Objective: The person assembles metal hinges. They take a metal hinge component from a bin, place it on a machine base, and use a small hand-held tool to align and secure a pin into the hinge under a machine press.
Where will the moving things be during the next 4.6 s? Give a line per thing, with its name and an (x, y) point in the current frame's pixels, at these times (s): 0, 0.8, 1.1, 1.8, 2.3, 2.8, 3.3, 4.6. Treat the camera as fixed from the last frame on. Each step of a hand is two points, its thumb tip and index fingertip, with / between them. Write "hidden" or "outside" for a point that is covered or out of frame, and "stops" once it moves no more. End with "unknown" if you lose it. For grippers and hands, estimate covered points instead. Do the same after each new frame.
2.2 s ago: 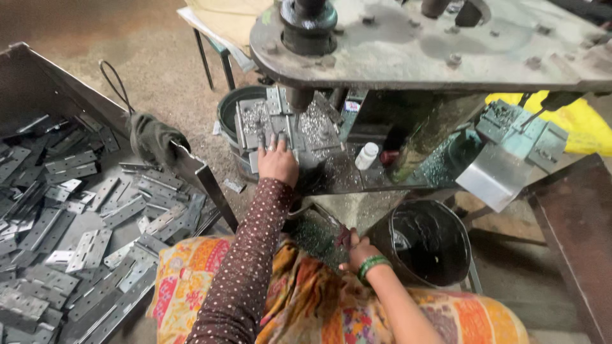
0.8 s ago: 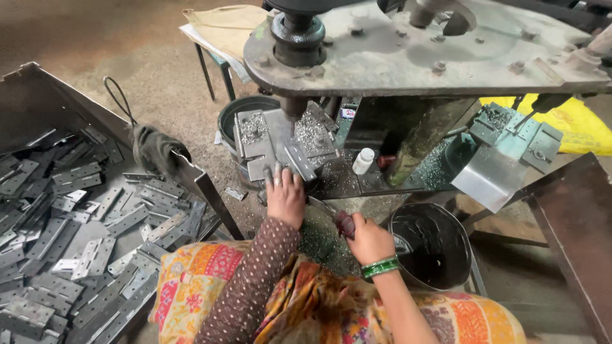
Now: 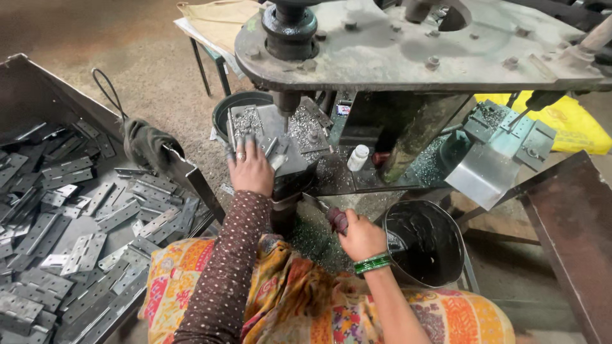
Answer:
metal lever with maroon grip: (331, 214) (331, 223) (329, 220) (327, 233) (325, 232) (327, 236) (333, 220) (331, 223)
steel hinge: (273, 153) (279, 143) (278, 145) (276, 135) (273, 129) (267, 126) (272, 120) (272, 120)
left hand: (276, 160)/(256, 151) (282, 162)/(278, 159) (284, 164)/(278, 163) (283, 156)/(279, 159) (277, 151)/(274, 152) (275, 155)/(275, 157) (200, 217)/(199, 204) (173, 183)/(171, 170)
right hand: (339, 232)/(350, 217) (338, 250)/(351, 224) (339, 254)/(350, 226) (332, 269)/(343, 230) (330, 272)/(343, 231) (330, 273)/(345, 233) (340, 241)/(353, 221) (338, 241)/(349, 225)

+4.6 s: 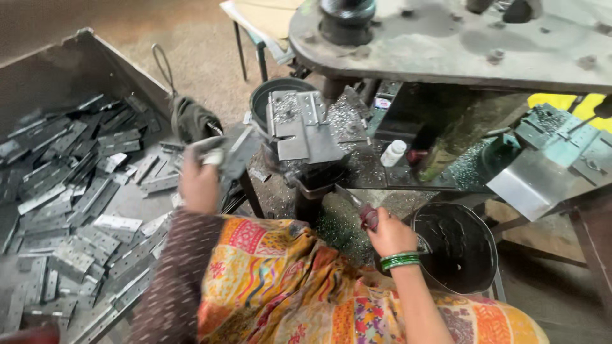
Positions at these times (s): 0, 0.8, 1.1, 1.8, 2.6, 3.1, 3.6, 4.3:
metal lever with maroon grip: (362, 210) (361, 207) (359, 220) (360, 212) (358, 224) (362, 207) stops
steel hinge: (312, 108) (312, 108) (312, 108) (305, 89) hidden hidden hidden hidden
steel hinge: (235, 151) (318, 133) (317, 128) (312, 120) (310, 106) (320, 139) (324, 131) (327, 147)
left hand: (217, 154)/(216, 141) (321, 148)/(316, 153) (322, 147)/(317, 147) (314, 138)/(311, 142) (318, 133)/(315, 134) (323, 179)/(324, 173) (329, 132)/(323, 130) (342, 167)/(320, 160)
right hand: (368, 228)/(381, 214) (371, 233)/(383, 215) (361, 255)/(377, 225) (364, 245)/(380, 221) (358, 258)/(376, 223) (369, 229)/(383, 211) stops

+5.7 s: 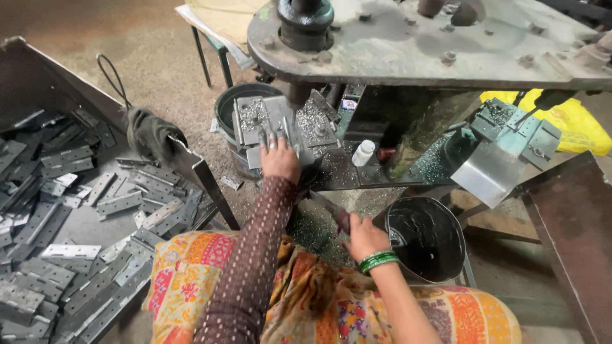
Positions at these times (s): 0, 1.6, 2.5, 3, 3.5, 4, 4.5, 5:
steel hinge: (286, 134) (281, 114) stops
steel hinge: hidden hidden (51, 276) (158, 146) (197, 153) (253, 159) (268, 149) (288, 142)
left hand: (291, 154)/(288, 152) (269, 172)/(264, 163) (43, 276)/(26, 278) (140, 174)/(135, 158) (182, 177)/(185, 173) (235, 179)/(239, 169) (276, 166)/(260, 147) (293, 156)/(288, 144)
right hand: (343, 248)/(355, 220) (348, 226)/(347, 231) (353, 225)/(363, 205) (345, 232)/(355, 212) stops

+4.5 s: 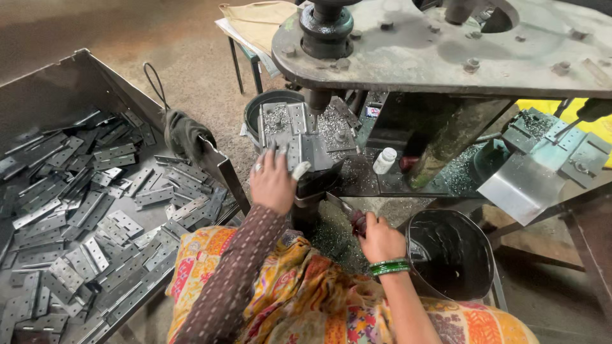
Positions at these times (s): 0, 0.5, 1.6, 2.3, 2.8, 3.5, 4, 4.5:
metal lever with maroon grip: (351, 215) (352, 216) (349, 232) (349, 221) (351, 226) (351, 219) stops
steel hinge: (302, 118) (302, 118) (298, 112) (295, 106) hidden hidden hidden hidden
steel hinge: (288, 150) (308, 146) (305, 141) (302, 134) (302, 125) (312, 155) (307, 139) (312, 157)
left hand: (295, 167)/(281, 148) (312, 159)/(309, 147) (306, 159)/(302, 158) (305, 151)/(303, 146) (302, 148)/(301, 146) (310, 172)/(308, 156) (313, 144)/(309, 141) (313, 180)/(309, 162)
right hand: (360, 236)/(372, 220) (360, 236)/(370, 220) (349, 265)/(365, 228) (357, 251)/(368, 223) (357, 260)/(372, 227) (362, 243)/(371, 225) stops

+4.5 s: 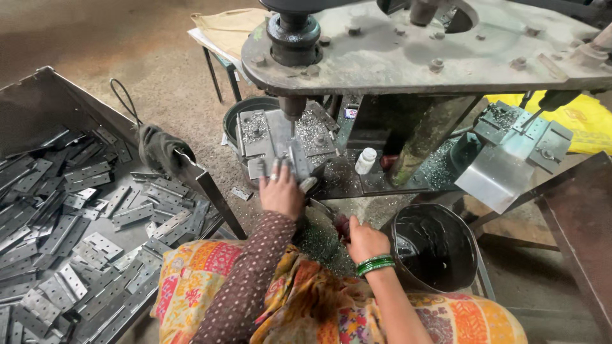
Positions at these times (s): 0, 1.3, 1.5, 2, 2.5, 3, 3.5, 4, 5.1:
metal lever with maroon grip: (336, 219) (336, 229) (337, 229) (336, 222) (334, 221) (337, 236) (345, 212) (347, 214) (336, 220)
steel hinge: (294, 161) (285, 135) (285, 130) (281, 124) stops
steel hinge: hidden hidden hidden hidden hidden hidden (85, 261) (67, 281) (292, 162)
left hand: (296, 184)/(291, 166) (290, 154)/(288, 154) (290, 153)/(287, 151) (287, 151)/(286, 153) (285, 156)/(284, 156) (289, 166)/(289, 161) (126, 262)/(100, 268) (77, 278)/(72, 279) (309, 176)/(289, 171)
right hand: (349, 243)/(356, 220) (340, 263)/(353, 227) (343, 259)/(355, 230) (341, 258)/(354, 229) (340, 252)/(353, 223) (341, 262)/(353, 238) (351, 230)/(364, 214) (354, 233)/(367, 217) (348, 240)/(356, 226)

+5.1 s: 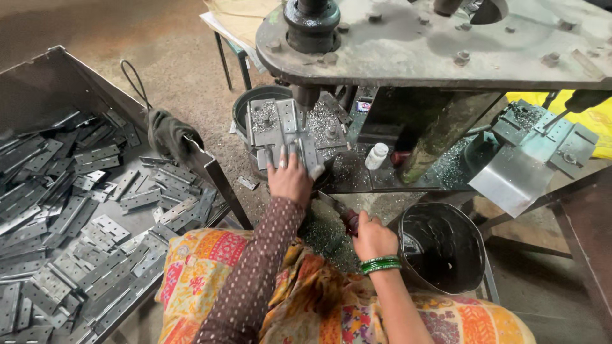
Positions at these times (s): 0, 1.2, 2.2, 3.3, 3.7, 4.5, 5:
metal lever with maroon grip: (344, 214) (342, 228) (341, 230) (343, 215) (342, 216) (344, 218) (342, 223)
steel hinge: (291, 115) (287, 102) hidden hidden hidden hidden hidden
steel hinge: (301, 153) (293, 129) (290, 113) (301, 148) (303, 160) (296, 143) (293, 141)
left hand: (319, 167)/(298, 162) (298, 149)/(295, 151) (293, 139)/(293, 138) (299, 160)/(298, 144) (318, 180)/(294, 160) (299, 161)/(296, 163) (295, 159)/(295, 159)
right hand: (355, 234)/(365, 220) (343, 259)/(359, 228) (341, 264)/(356, 225) (351, 239)/(363, 221) (355, 237)/(363, 222) (359, 241)/(364, 224) (346, 254)/(362, 230)

